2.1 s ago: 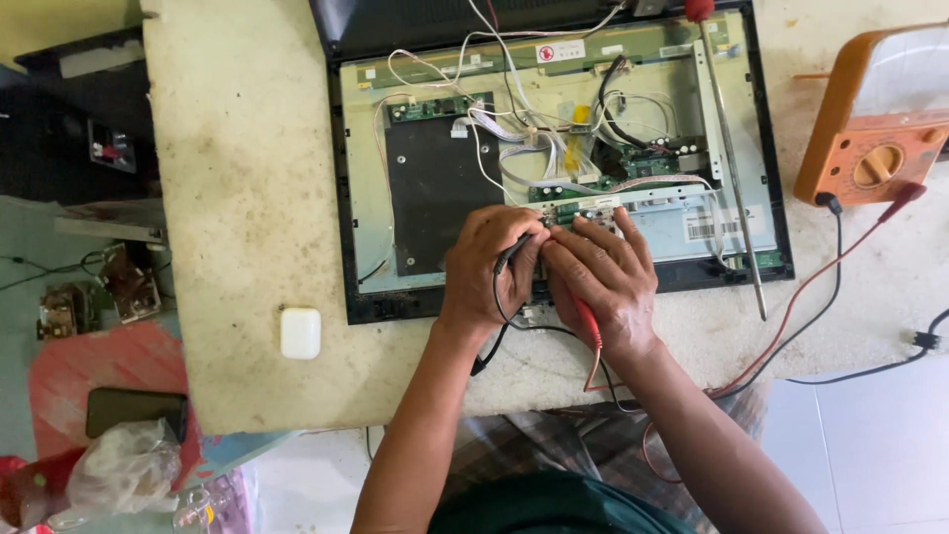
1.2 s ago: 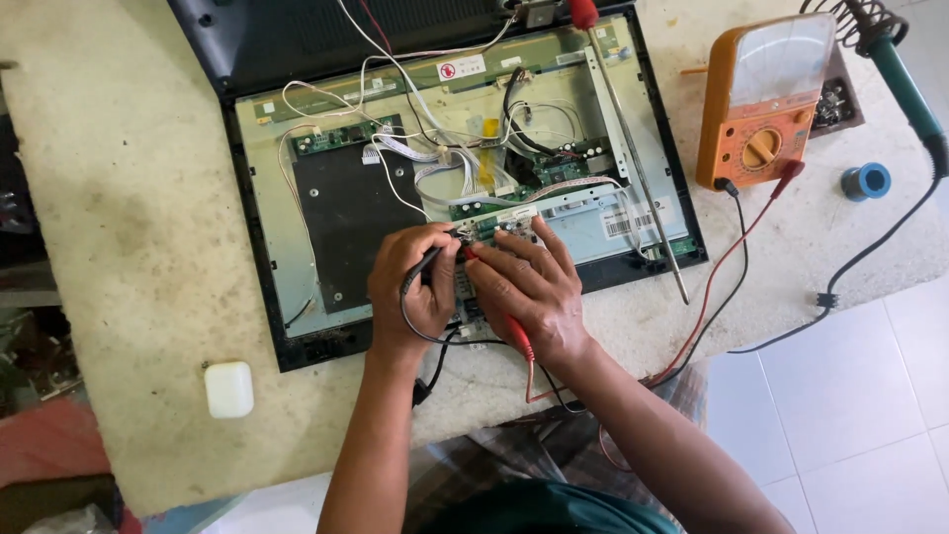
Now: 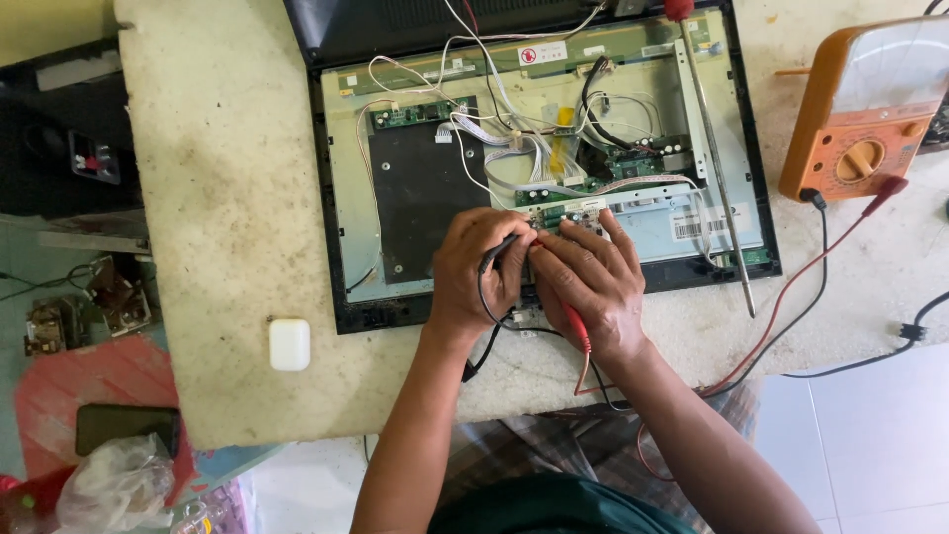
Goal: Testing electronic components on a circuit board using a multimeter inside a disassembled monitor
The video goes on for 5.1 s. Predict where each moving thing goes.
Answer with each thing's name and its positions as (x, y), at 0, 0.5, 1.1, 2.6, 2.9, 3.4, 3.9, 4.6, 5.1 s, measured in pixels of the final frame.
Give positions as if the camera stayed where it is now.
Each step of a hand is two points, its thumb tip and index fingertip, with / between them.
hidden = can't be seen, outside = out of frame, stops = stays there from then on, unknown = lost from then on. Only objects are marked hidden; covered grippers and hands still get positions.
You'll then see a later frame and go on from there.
black multimeter probe: (501, 246) (482, 240) (483, 249) (488, 252) (484, 251) stops
red multimeter probe: (572, 316) (579, 290) (594, 256) (588, 238) (590, 236) (587, 219) stops
left hand: (531, 232)/(528, 228) (509, 234)/(500, 234) (514, 242)/(511, 237) (511, 239)/(510, 229) (515, 243)/(510, 239) (509, 248)/(507, 241) (510, 248)/(510, 243) (506, 245)/(503, 241) (513, 248)/(508, 241)
right hand: (538, 264)/(526, 257) (548, 262)/(556, 264) (557, 242)/(558, 239) (546, 243)/(550, 229) (547, 243)/(551, 228) (546, 236)/(550, 224) (550, 231)/(549, 225) (545, 237)/(554, 228) (549, 240)/(553, 224)

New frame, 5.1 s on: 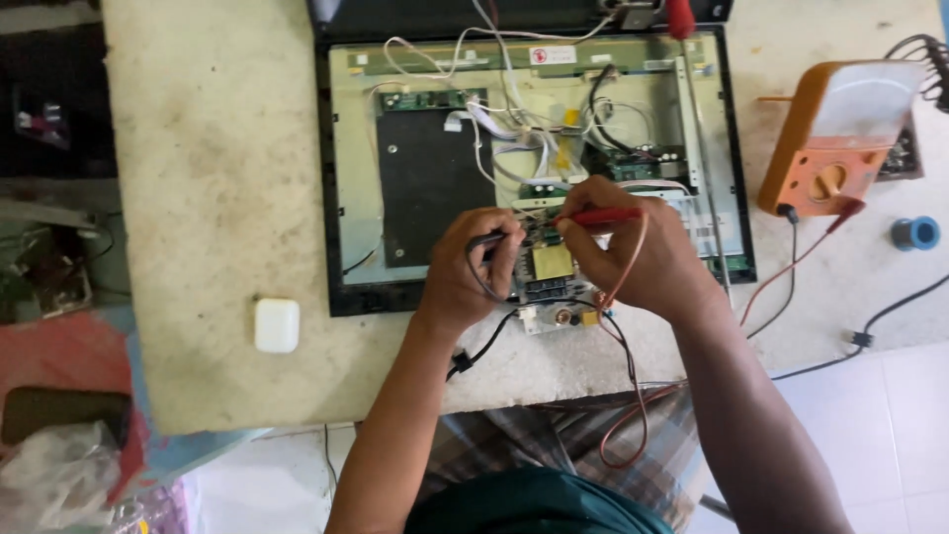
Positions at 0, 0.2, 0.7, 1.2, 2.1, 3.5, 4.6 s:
right hand: (562, 229)/(567, 214) (567, 226)/(565, 219) (556, 233)/(560, 224) (559, 237)/(561, 224) (558, 230)/(560, 220) (546, 239)/(555, 227) (548, 234)/(559, 231)

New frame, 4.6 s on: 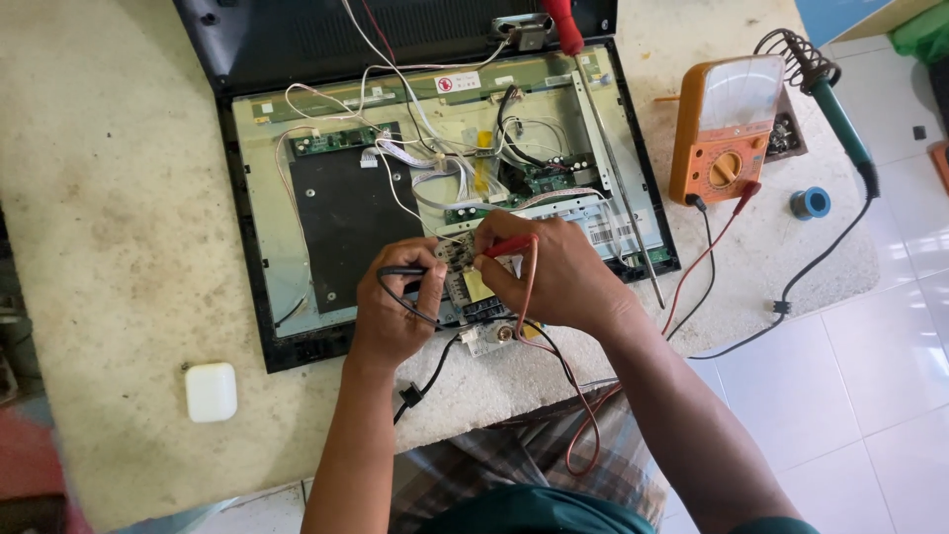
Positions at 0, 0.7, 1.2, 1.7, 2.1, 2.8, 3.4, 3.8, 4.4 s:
black multimeter probe: (408, 270) (410, 264) (417, 267) (441, 268) (448, 269) (444, 270) (441, 271) (416, 261) (426, 263)
red multimeter probe: (507, 246) (517, 323) (500, 340) (495, 348) (496, 350) (497, 343) (499, 346) (502, 340) (493, 337)
left hand: (439, 267)/(432, 261) (446, 260)/(439, 257) (444, 267)/(441, 262) (464, 269)/(459, 265) (469, 271)/(463, 264) (468, 271)/(462, 269) (467, 270)/(459, 270) (450, 256)/(445, 255) (461, 262)/(455, 258)
right hand: (469, 259)/(481, 254) (480, 306)/(490, 309) (468, 310)/(474, 314) (466, 312)/(467, 314) (469, 311)/(468, 313) (470, 313)/(473, 313) (473, 309)/(472, 311) (470, 309)/(475, 310) (466, 302)/(468, 306)

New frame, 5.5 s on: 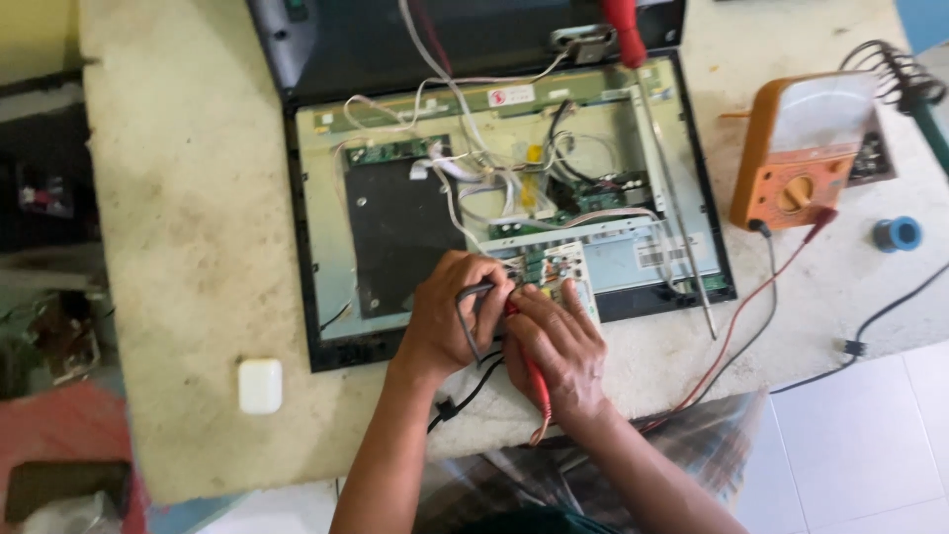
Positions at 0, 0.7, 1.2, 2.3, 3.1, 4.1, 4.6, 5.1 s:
black multimeter probe: (479, 288) (476, 287) (477, 288) (470, 286) (422, 293) (417, 299) (445, 283) (449, 282)
red multimeter probe: (532, 369) (534, 368) (530, 366) (534, 357) (550, 331) (575, 323) (559, 270) (581, 274)
circuit board with yellow transformer: (552, 289) (552, 289) (552, 289) (552, 289) (540, 305) (549, 298) (542, 247) (537, 246)
left hand: (507, 285)/(501, 287) (505, 287)/(498, 285) (506, 286)/(498, 285) (502, 283)/(495, 282) (438, 286)/(423, 290) (449, 290)/(435, 287) (476, 277)/(472, 273) (479, 277)/(474, 271)
right hand: (508, 328)/(506, 326) (512, 325)/(511, 324) (506, 328)/(504, 327) (505, 322)/(504, 316) (511, 330)/(531, 320) (494, 326)/(548, 313) (496, 271)/(544, 256) (542, 266)/(554, 249)

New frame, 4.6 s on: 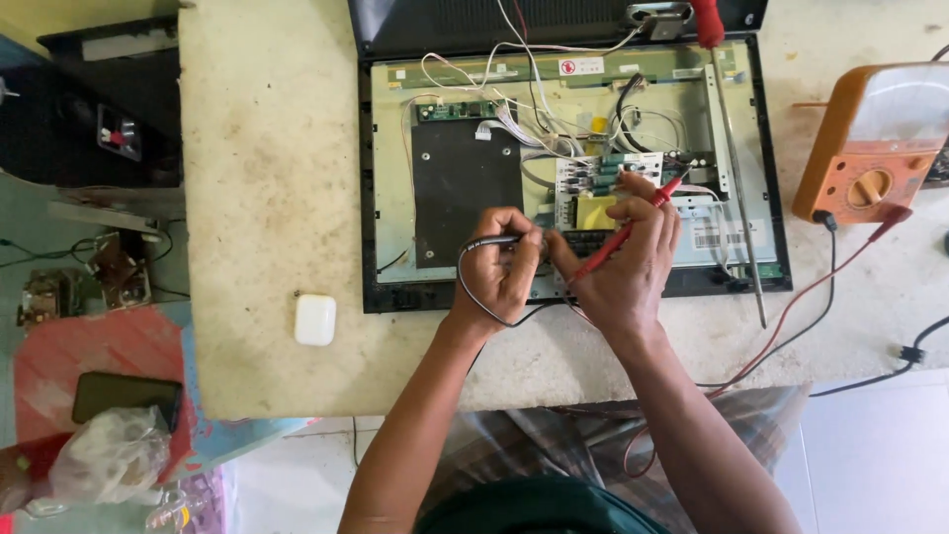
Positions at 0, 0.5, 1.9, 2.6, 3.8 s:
black multimeter probe: (503, 239) (507, 239) (522, 228) (520, 225) (515, 226)
red multimeter probe: (621, 233) (643, 239) (606, 275) stops
left hand: (534, 236)/(530, 232) (537, 237)/(532, 232) (554, 218)/(549, 215) (554, 215)/(551, 213) (546, 223)/(546, 220)
right hand: (557, 230)/(609, 217) (604, 228)/(619, 211) (583, 256)/(590, 248) (586, 253)/(590, 244) (590, 255)/(593, 241)

